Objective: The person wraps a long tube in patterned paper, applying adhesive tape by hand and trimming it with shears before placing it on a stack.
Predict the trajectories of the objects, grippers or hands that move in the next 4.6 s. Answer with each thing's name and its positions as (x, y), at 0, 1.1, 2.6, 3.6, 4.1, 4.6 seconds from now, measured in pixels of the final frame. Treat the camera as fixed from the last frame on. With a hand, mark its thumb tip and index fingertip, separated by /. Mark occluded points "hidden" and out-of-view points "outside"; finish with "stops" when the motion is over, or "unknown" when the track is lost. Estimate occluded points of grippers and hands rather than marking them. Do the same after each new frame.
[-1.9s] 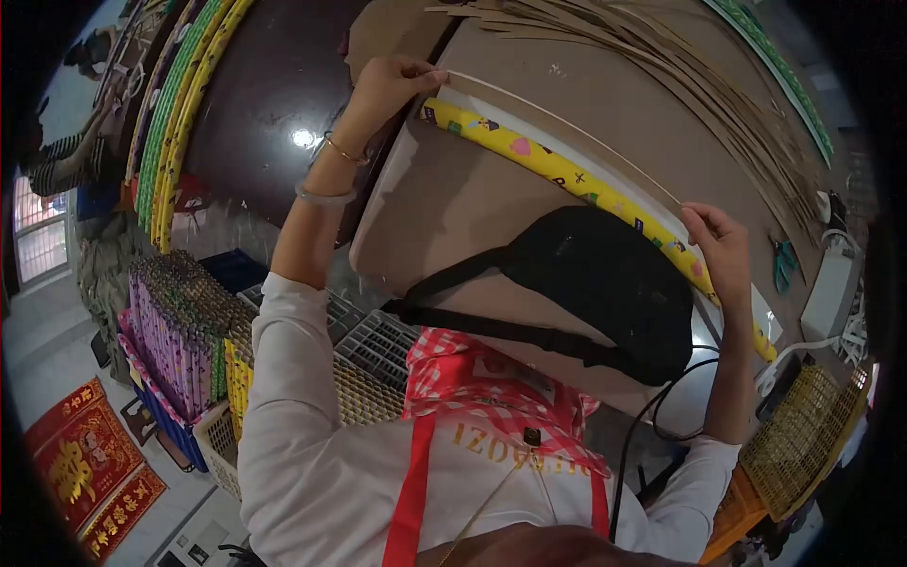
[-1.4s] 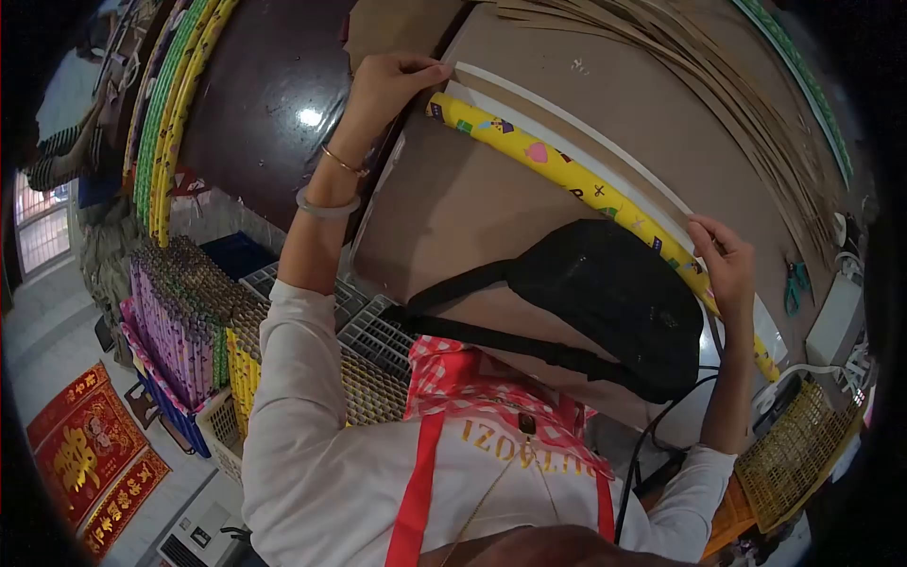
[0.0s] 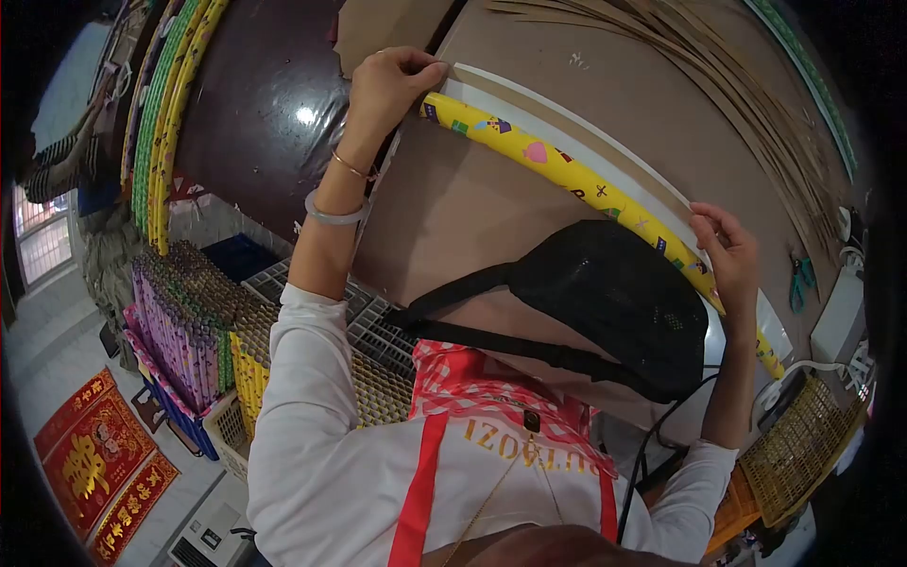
long brown cardboard strip: (588, 143) (649, 189) (691, 228) (700, 230) (743, 283) (740, 280)
left hand: (442, 67)/(433, 64) (430, 64)/(421, 64) (430, 61)/(417, 54) (457, 62)/(466, 61) (745, 275)/(745, 270) (735, 269)/(739, 263)
right hand: (697, 221)/(693, 208) (753, 300)/(752, 290) (762, 306)/(764, 304) stops

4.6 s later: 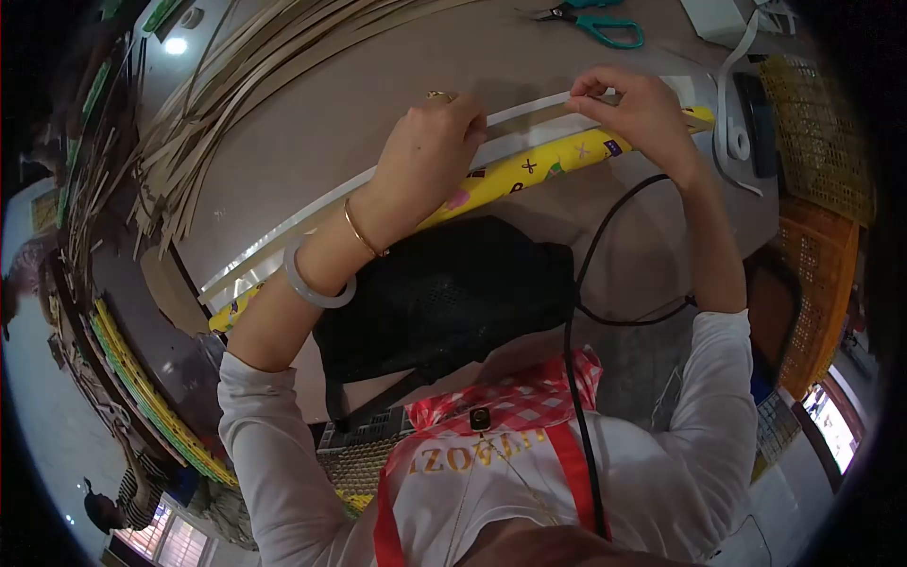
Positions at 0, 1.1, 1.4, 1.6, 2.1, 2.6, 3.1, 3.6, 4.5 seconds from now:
long brown cardboard strip: (503, 128) (484, 143) (474, 139) (473, 139) (476, 145) (476, 147) (482, 150) stops
teal-handled shears: (588, 20) (588, 20) (588, 20) (584, 20) (604, 161) (570, 178) (555, 193) (552, 194) (541, 193)
left hand: (478, 134)/(474, 123) (466, 154)/(457, 145) (473, 157)/(456, 148) (475, 150)/(450, 147) (481, 162)/(461, 160) (482, 159)/(461, 161) (481, 165)/(468, 170) (481, 159)/(465, 158) (484, 161)/(468, 155)
right hand: (580, 103)/(585, 96) (442, 234)/(440, 198) (611, 17)/outside (627, 35)/outside (605, 189)/(641, 163) (577, 182)/(640, 170) (548, 189)/(631, 212) (547, 189)/(624, 211) (550, 190)/(618, 220)

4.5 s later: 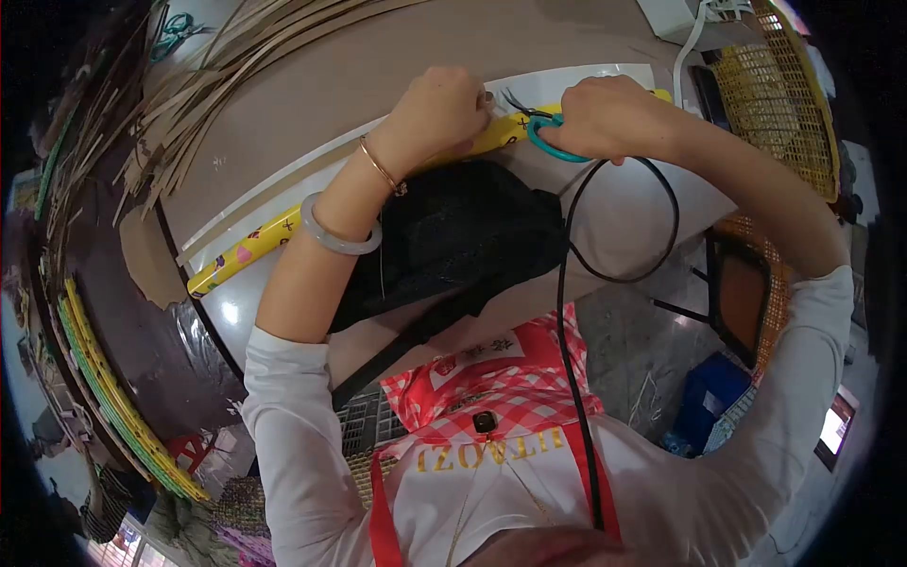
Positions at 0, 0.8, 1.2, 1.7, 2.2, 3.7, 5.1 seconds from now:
teal-handled shears: (541, 125) (535, 126) (535, 128) (536, 129) (540, 118) (586, 18) (592, 19)
left hand: (487, 112)/(471, 111) (486, 108)/(468, 110) (492, 109)/(468, 115) (478, 116)/(469, 115) (487, 112)/(467, 109) (486, 112)/(470, 110) (476, 69)/(462, 92)
right hand: (546, 128)/(604, 154) (535, 133)/(584, 159) (534, 131)/(583, 166) (532, 132)/(581, 158) (533, 124)/(586, 152) (611, 35)/(600, 10) (519, 96)/(511, 71)

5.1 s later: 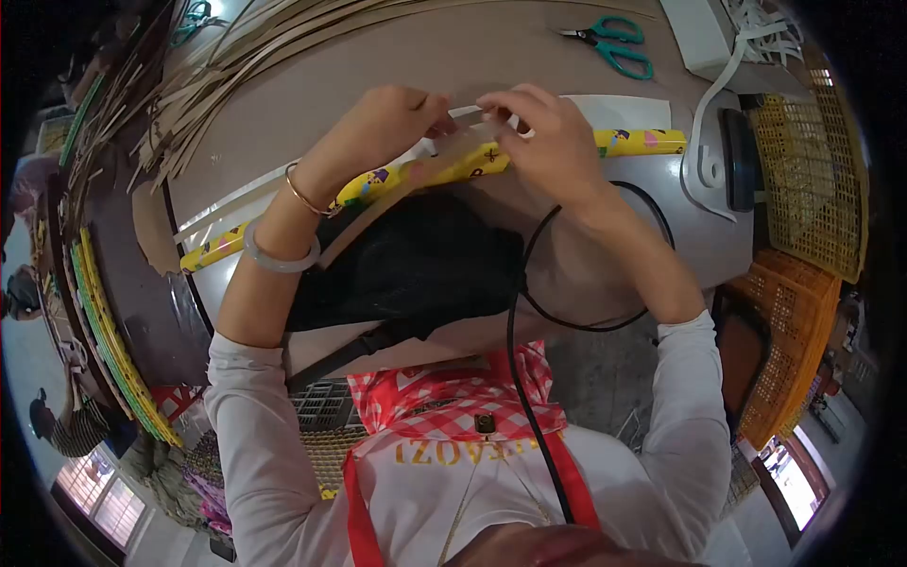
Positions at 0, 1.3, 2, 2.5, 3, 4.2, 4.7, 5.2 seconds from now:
long brown cardboard strip: (446, 149) (504, 107) (504, 107) (510, 108) (511, 108) (509, 106) (503, 112) (506, 114)
left hand: (448, 99)/(440, 119) (504, 148)/(487, 116) (503, 149)/(488, 119) (499, 149)/(487, 119) (499, 147)/(489, 118) (498, 148)/(489, 119) (499, 141)/(488, 121) (490, 126)/(481, 123)
right hand: (494, 131)/(488, 102) (649, 110)/(654, 103) (648, 111)/(654, 104) (658, 116)/(665, 104) (657, 118)/(667, 104) (664, 114)/(675, 101) (609, 105)/(601, 94) (650, 98)/(652, 87)

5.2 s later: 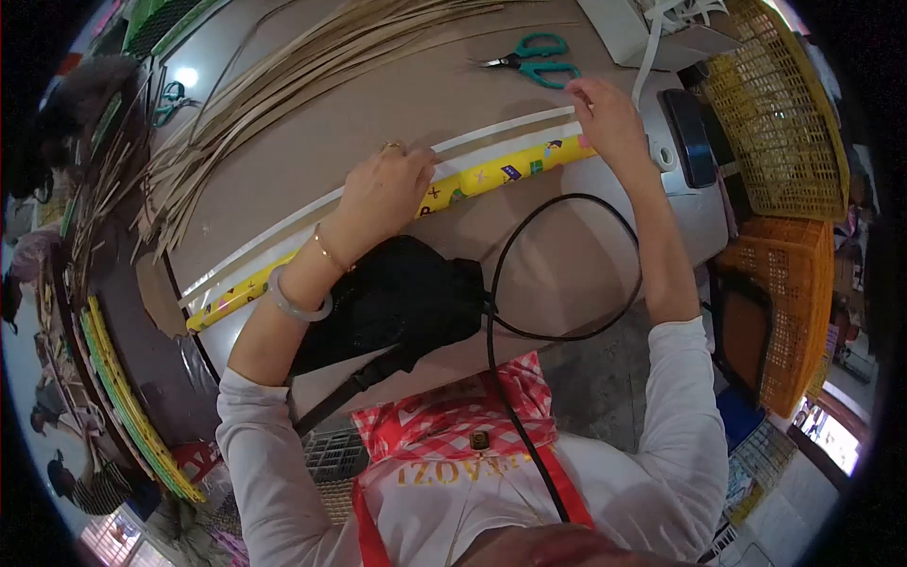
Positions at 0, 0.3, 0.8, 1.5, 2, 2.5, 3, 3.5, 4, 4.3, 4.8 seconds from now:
yellow patterned wrapping paper roll: (429, 198) (429, 198) (429, 198) (429, 198) (429, 198) (323, 207) (302, 217) (343, 223) (359, 221) (347, 228) (305, 248)
long brown cardboard strip: (442, 155) (278, 251) stops
left hand: (430, 168)/(424, 167) (455, 152)/(447, 144) (523, 145)/(510, 123) (543, 130)/(519, 113) (510, 124)/(494, 117) (263, 296)/(252, 266) (232, 275)/(218, 262) (240, 301)/(230, 281) (238, 307)/(230, 277) (238, 307)/(221, 269) (239, 309)/(228, 292)
right hand: (580, 103)/(581, 91) (539, 125)/(533, 104) (538, 120)/(532, 104) (548, 53)/(530, 33) (549, 140)/(536, 117) (538, 119)/(533, 110) (528, 134)/(530, 110) (525, 178)/(525, 143) (526, 177)/(519, 141) (528, 170)/(521, 139) (533, 165)/(512, 138)

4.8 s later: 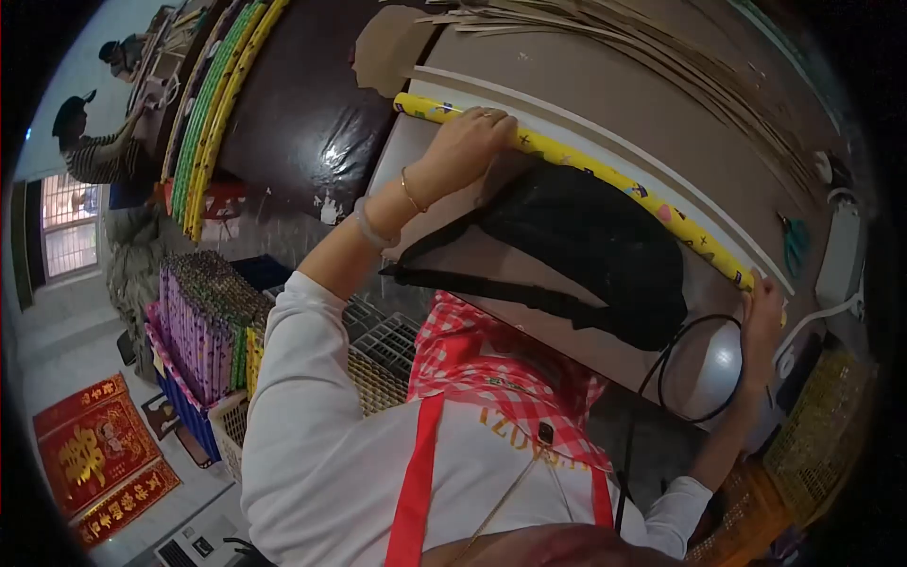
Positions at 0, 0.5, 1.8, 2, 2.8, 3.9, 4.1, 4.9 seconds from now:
yellow patterned wrapping paper roll: (602, 172) (646, 203) (653, 217) (650, 190) (647, 207) (619, 179) (588, 160) (613, 178)
left hand: (500, 143)/(510, 121) (502, 146)/(517, 126) (503, 146)/(521, 125) (506, 126)/(520, 104) (499, 147)/(516, 123) (500, 150)/(506, 134) (501, 152)/(509, 126) (497, 148)/(513, 124)
right hand: (748, 294)/(755, 269) (742, 302)/(756, 281) (746, 309)/(761, 288) (749, 294)/(765, 276) (736, 302)/(754, 289) stops

